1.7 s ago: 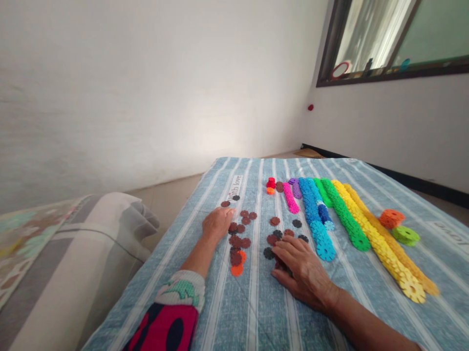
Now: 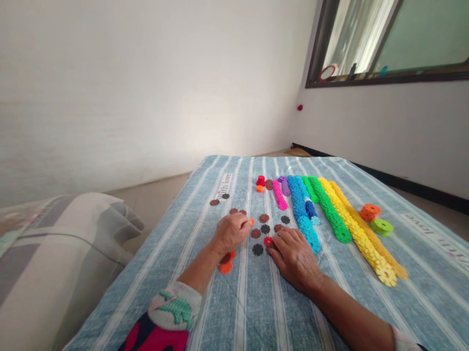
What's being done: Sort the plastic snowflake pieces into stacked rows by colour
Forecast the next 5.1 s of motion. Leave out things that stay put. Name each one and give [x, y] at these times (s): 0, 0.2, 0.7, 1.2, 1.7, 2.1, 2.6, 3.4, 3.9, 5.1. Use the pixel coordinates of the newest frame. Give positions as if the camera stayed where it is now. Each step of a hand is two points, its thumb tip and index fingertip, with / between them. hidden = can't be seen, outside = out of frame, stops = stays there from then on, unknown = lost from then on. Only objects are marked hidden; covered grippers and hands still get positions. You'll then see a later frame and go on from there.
orange snowflake piece: [252, 222] [252, 223] [259, 228] [267, 241] [268, 244] [267, 242] [262, 229] [255, 199] [260, 181] [261, 188]
red snowflake piece: [268, 241] [268, 241] [268, 241] [268, 241] [269, 247] [266, 241] hidden hidden hidden [262, 179]
left hand: [246, 222]/[245, 233] [246, 223]/[245, 234] [255, 227]/[253, 237] [264, 239]/[255, 247] [266, 240]/[259, 246] [266, 246]/[261, 247] [262, 234]/[258, 238] [255, 202]/[251, 205] [259, 184]/[255, 187] [230, 229]/[227, 236]

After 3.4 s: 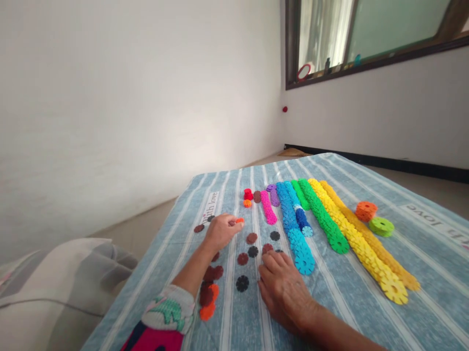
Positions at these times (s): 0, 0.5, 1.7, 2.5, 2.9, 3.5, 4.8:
orange snowflake piece: [240, 221] [246, 197] [248, 204] stops
small bunch of orange snowflake pieces: [208, 309] [208, 309] [208, 309] [208, 309] [210, 308] [217, 297] [211, 286]
left hand: [241, 223]/[239, 226] [247, 199]/[244, 203] [214, 262]/[213, 269] [202, 328]/[202, 333] [212, 318]/[207, 320] [218, 304]/[213, 311] [212, 292]/[213, 296]
right hand: [261, 279]/[259, 283] [257, 282]/[254, 274] [259, 280]/[259, 283] [262, 280]/[263, 287] stops

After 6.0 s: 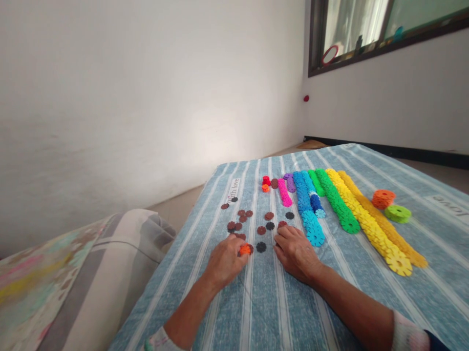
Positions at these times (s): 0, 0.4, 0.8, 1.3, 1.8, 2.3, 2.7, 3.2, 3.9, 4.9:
small bunch of orange snowflake pieces: [245, 250] [247, 248] [247, 249] [242, 245] [245, 246] [250, 247] [248, 247] [249, 248] [249, 223] [264, 184]
brown snowflake piece: [249, 250] [249, 250] [249, 250] [249, 250] [251, 249] [259, 252] stops
left hand: [244, 253]/[242, 260] [245, 253]/[244, 259] [246, 253]/[245, 260] [241, 248]/[240, 255] [243, 249]/[243, 256] [246, 251]/[246, 256] [246, 251]/[244, 256] [248, 253]/[248, 255] [249, 226]/[248, 229] [264, 187]/[262, 188]

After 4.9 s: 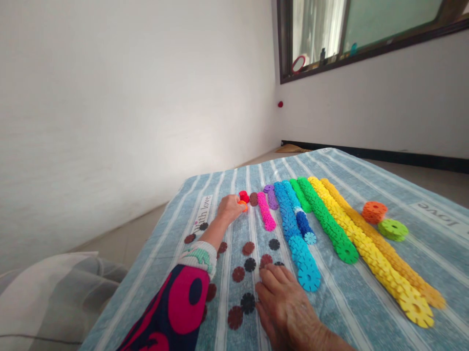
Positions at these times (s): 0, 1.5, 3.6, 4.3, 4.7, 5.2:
left hand: [243, 207]/[241, 209] [204, 267]/[207, 270] [205, 280]/[203, 279] [202, 282]/[200, 284] [199, 282]/[196, 288] [238, 273]/[237, 276]
right hand: [259, 301]/[256, 301] [261, 300]/[263, 308] [265, 304]/[264, 309] [265, 305]/[260, 306] [265, 305]/[260, 307] [264, 302]/[263, 309]

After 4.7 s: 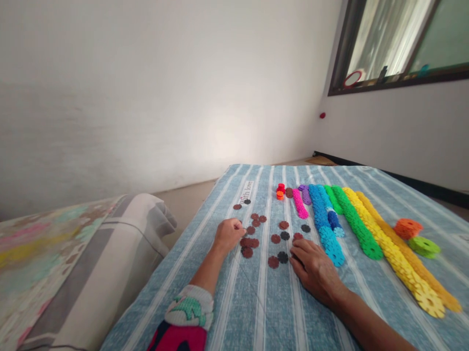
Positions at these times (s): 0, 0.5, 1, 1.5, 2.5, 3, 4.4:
black snowflake piece: [247, 202] [247, 202] [247, 202] [247, 202] [247, 202] [247, 202] [257, 200]
left hand: [243, 231]/[241, 234] [275, 231]/[274, 233] [284, 230]/[281, 233] [285, 233]/[283, 234] [305, 222]/[303, 224] [307, 226]/[307, 227] [257, 201]/[258, 198]

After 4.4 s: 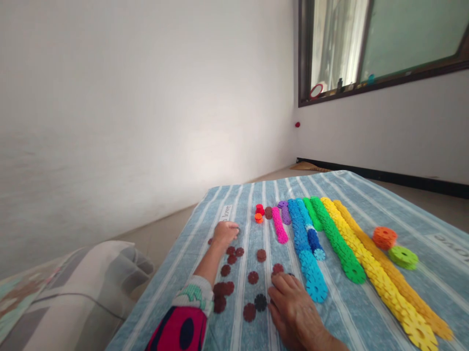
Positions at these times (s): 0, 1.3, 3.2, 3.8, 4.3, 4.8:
black snowflake piece: [237, 230] [237, 222] hidden [217, 241] [217, 238] [219, 237]
left hand: [237, 232]/[239, 227] [238, 223]/[237, 220] unknown

